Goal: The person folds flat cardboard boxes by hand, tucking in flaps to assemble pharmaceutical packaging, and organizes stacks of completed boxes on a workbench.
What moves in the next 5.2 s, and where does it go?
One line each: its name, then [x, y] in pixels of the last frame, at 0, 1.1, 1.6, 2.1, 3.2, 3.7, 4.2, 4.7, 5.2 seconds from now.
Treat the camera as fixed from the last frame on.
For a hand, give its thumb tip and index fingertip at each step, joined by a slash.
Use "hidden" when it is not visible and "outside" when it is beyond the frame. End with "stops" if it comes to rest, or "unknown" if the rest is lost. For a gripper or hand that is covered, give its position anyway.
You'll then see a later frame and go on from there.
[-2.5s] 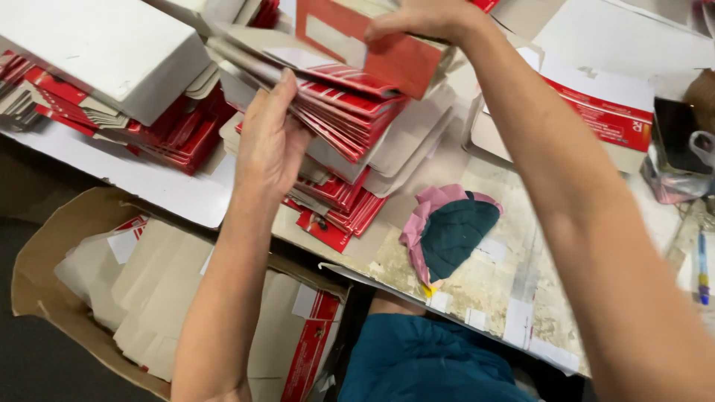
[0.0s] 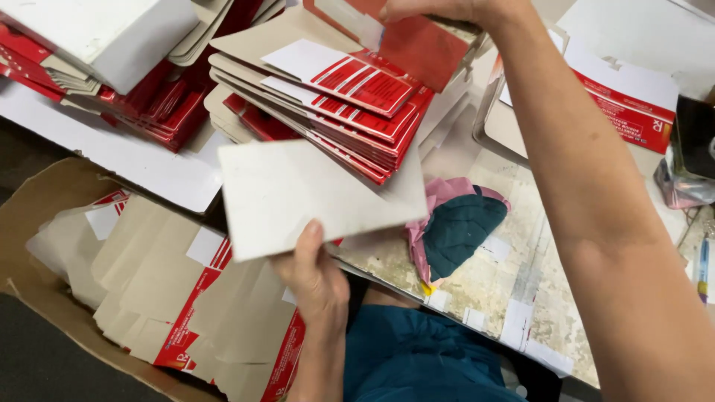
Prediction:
white box: [318, 195] [320, 79] [327, 99] stops
left hand: [315, 229]/[279, 204] [276, 68]/[225, 44] [397, 225]/[383, 200] [495, 278]/[489, 253] [488, 271]/[482, 239] [486, 277]/[478, 244] [485, 276]/[477, 242] outside/[679, 393] outside

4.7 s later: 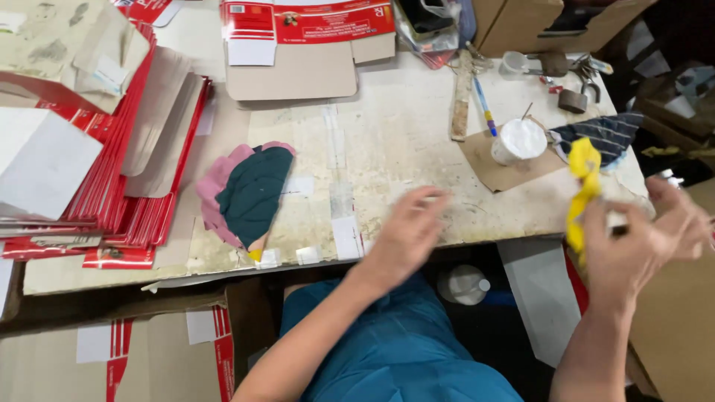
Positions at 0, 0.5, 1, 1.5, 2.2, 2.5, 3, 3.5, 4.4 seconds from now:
yellow, grey and blue cloth: [583, 190] [496, 291] [425, 233] [576, 216] hidden hidden hidden hidden hidden
left hand: [442, 231]/[448, 195] [502, 245]/[504, 231] [416, 201]/[430, 196] [301, 188]/[285, 157] [32, 262]/[49, 225] outside outside outside outside
right hand: [584, 218]/[588, 222] [579, 284]/[494, 237] [503, 249]/[541, 200] [640, 204]/[654, 189] [51, 95]/outside outside outside outside outside

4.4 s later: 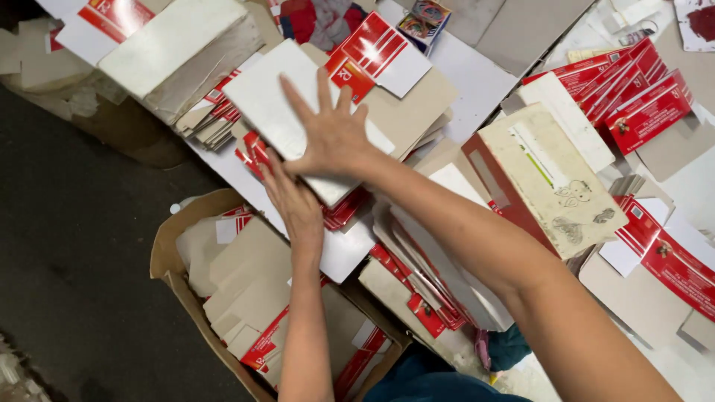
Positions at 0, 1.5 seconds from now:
white box: [307, 121] [593, 128]
left hand: [300, 178]/[269, 151] [304, 166]/[333, 124]
right hand: [287, 176]/[282, 82] [553, 142]/[621, 81]

